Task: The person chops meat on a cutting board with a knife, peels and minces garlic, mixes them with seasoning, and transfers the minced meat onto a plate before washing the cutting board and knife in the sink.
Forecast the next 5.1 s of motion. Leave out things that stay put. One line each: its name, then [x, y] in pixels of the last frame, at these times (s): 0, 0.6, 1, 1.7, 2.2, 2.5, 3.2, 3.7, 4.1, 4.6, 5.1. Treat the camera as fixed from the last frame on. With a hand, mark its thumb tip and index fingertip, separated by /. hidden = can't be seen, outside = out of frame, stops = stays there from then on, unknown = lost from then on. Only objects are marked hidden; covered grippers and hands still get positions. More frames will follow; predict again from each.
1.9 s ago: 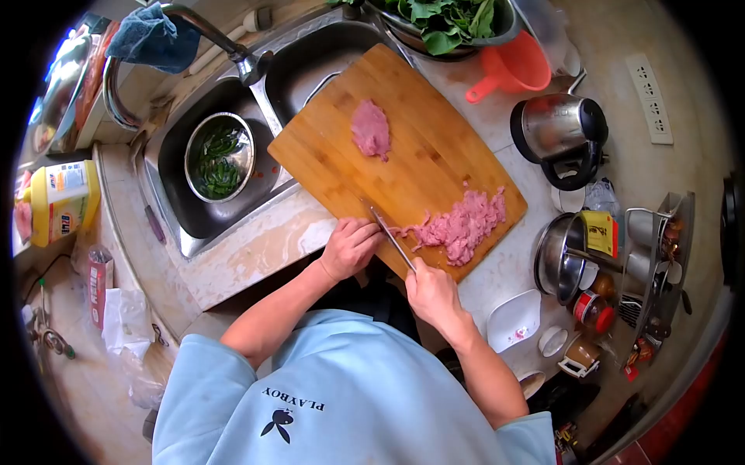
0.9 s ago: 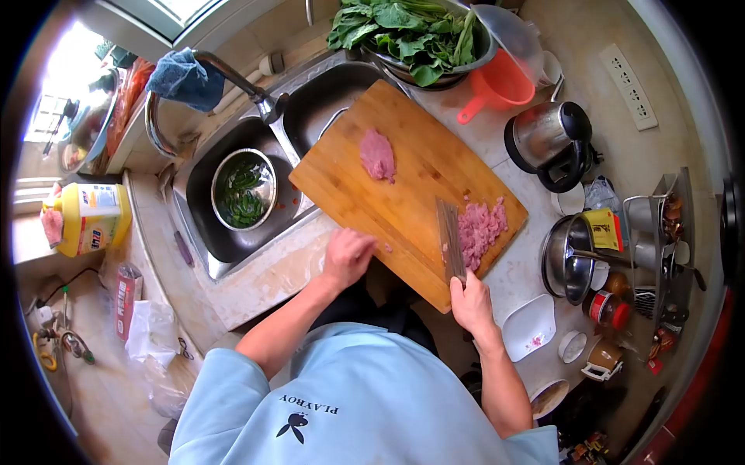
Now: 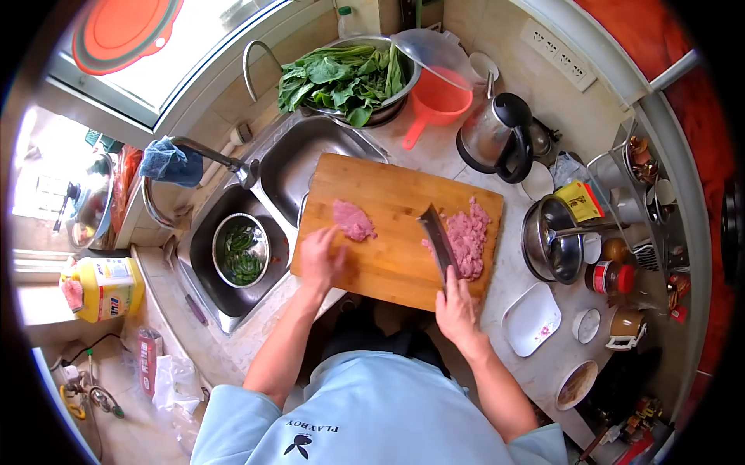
steel cleaver with dark handle: [440, 244] [393, 270] [391, 261] [451, 262] [434, 268] [427, 271] [418, 259] [428, 282] [420, 261] [425, 276] [450, 245]
slab of raw pink meat: [354, 220] [345, 217] [346, 231] [395, 257] [394, 253] [389, 250] [384, 250] [388, 249] stops
left hand: [342, 245]/[338, 226] [337, 223]/[330, 225] [312, 230]/[308, 226] [368, 254]/[366, 255] [397, 267]/[405, 255] [409, 271]/[419, 257] [407, 270]/[414, 259] [407, 268]/[412, 257] [407, 269]/[414, 256] [407, 269]/[412, 258] [411, 261]/[415, 253]
right hand: [440, 295]/[453, 267] [409, 303]/[402, 291] [398, 301]/[393, 288] [457, 302]/[452, 295] [449, 304]/[450, 285] [442, 310]/[447, 293] [427, 304]/[435, 284] [436, 316]/[444, 298] [429, 305]/[438, 285] [434, 314]/[442, 295] [460, 281]/[459, 281]

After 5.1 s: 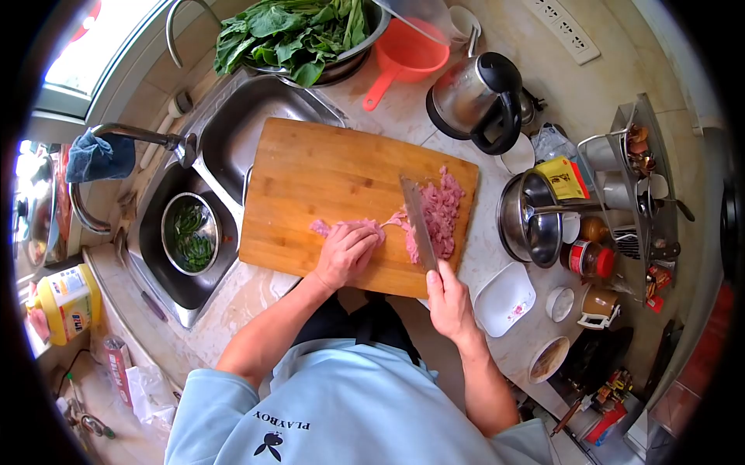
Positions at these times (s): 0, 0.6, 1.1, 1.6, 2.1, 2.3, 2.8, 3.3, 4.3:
steel cleaver with dark handle: [420, 228] [413, 239] [393, 232] [377, 235] [391, 255] [390, 240] [376, 237] [390, 263] [408, 233]
right hand: [432, 272]/[430, 269] [422, 276]/[422, 265] [414, 269]/[412, 260] [397, 279]/[403, 267] [414, 297]/[417, 283] [408, 275]/[409, 265] [395, 280]/[402, 264] [408, 302]/[414, 285] [424, 270]/[426, 271]

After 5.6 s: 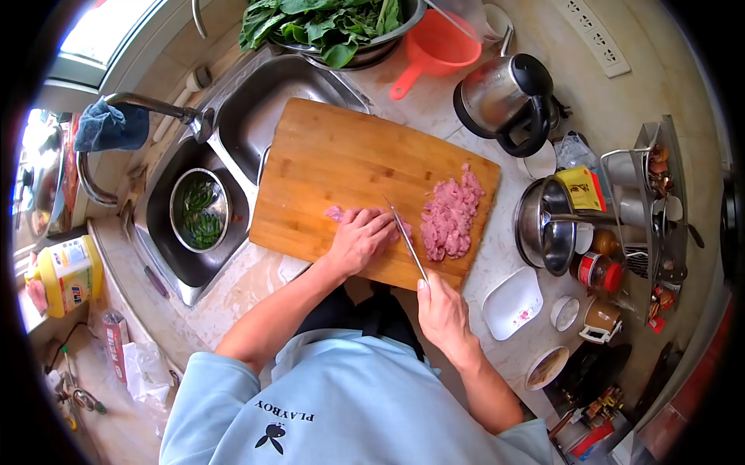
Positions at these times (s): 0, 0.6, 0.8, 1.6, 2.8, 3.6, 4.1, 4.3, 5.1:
steel cleaver with dark handle: [409, 244] [391, 241] [418, 227] [399, 257] [401, 241] [396, 249] [400, 248] [388, 238] [377, 225]
left hand: [388, 235]/[395, 224] [376, 243]/[385, 230] [380, 242]/[386, 229] [375, 241]/[381, 230] stops
right hand: [422, 282]/[426, 275] [404, 283]/[413, 268] [423, 266]/[426, 253] [415, 298]/[421, 283] [421, 277]/[427, 279] [416, 287]/[423, 288] [419, 282]/[426, 286] [409, 277]/[416, 281] [397, 263]/[404, 267]

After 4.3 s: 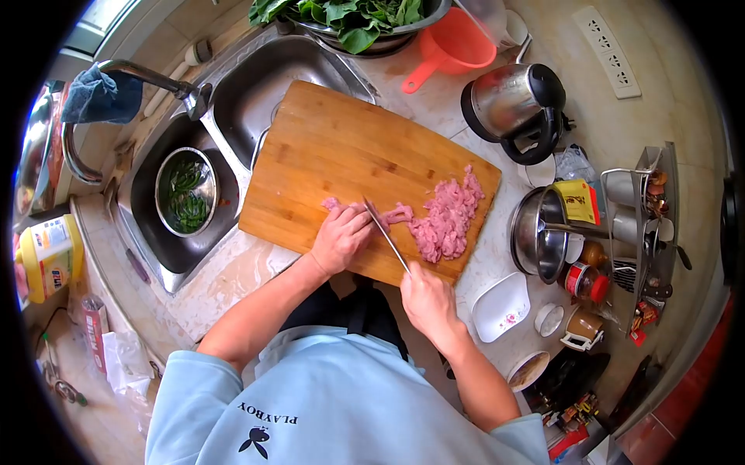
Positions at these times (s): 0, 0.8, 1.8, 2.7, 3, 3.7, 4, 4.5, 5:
steel cleaver with dark handle: [387, 235] [376, 221] [383, 244] [398, 214] [379, 246] [372, 232] [416, 214] [389, 212] [369, 228]
right hand: [406, 277]/[412, 280] [394, 262]/[401, 266] [397, 290]/[405, 292] [408, 255]/[411, 256] [395, 291]/[402, 293] [388, 277]/[396, 277] [420, 254]/[422, 257] [405, 251]/[408, 253] [384, 273]/[393, 275]

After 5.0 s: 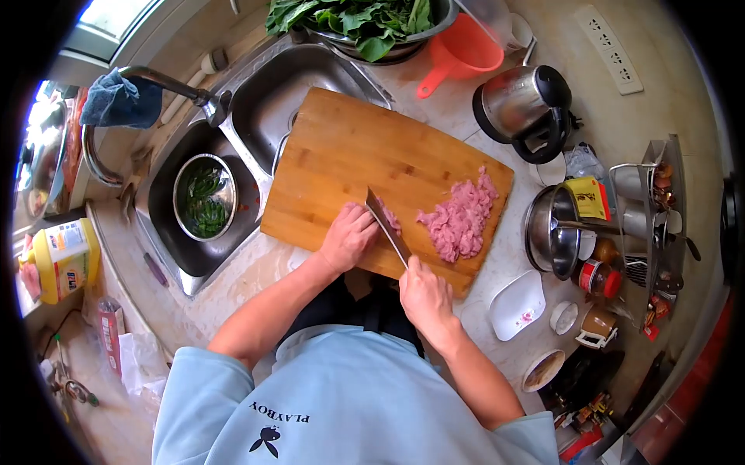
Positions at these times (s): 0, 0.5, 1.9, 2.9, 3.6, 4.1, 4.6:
steel cleaver with dark handle: [389, 228] [390, 236] [389, 236] [396, 240] [389, 243] [390, 244] [426, 226]
left hand: [375, 231]/[384, 222] [374, 228]/[380, 219] [370, 228]/[379, 217] [369, 231]/[378, 224] [366, 231]/[375, 222] [367, 232]/[375, 225] [363, 222]/[370, 211]
right hand: [405, 271]/[413, 273] [407, 279]/[415, 280] [405, 278]/[411, 277] [415, 278]/[421, 277] [409, 283]/[415, 283] [410, 286]/[416, 286] [432, 264]/[436, 266]

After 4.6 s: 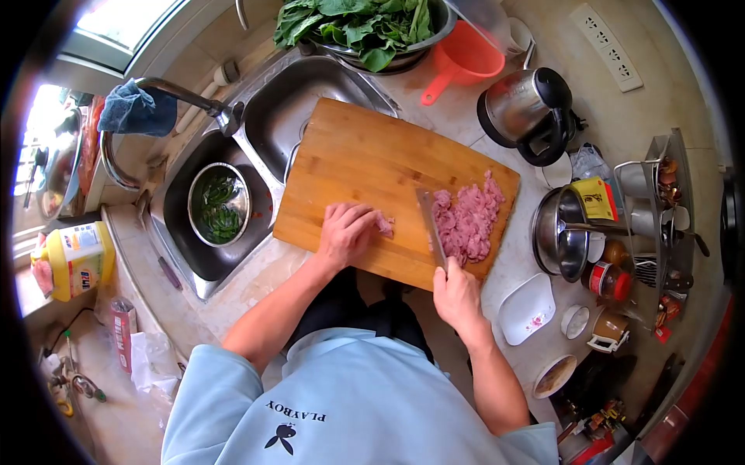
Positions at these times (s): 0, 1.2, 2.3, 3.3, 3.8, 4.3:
steel cleaver with dark handle: [433, 230] [423, 238] [399, 248] [391, 228] [423, 231] [435, 228]
slab of raw pink meat: [380, 222] [378, 220] [375, 219] [371, 217] [400, 210] [407, 210]
left hand: [371, 227]/[378, 215] [372, 235]/[378, 226] [373, 236]/[382, 225] [373, 236]/[381, 226] [388, 222]/[403, 209] [390, 225]/[402, 211]
right hand: [439, 267]/[443, 269] [437, 274]/[441, 274] [422, 288]/[427, 289] [410, 263]/[416, 265] [432, 270]/[438, 272] [443, 267]/[448, 267]

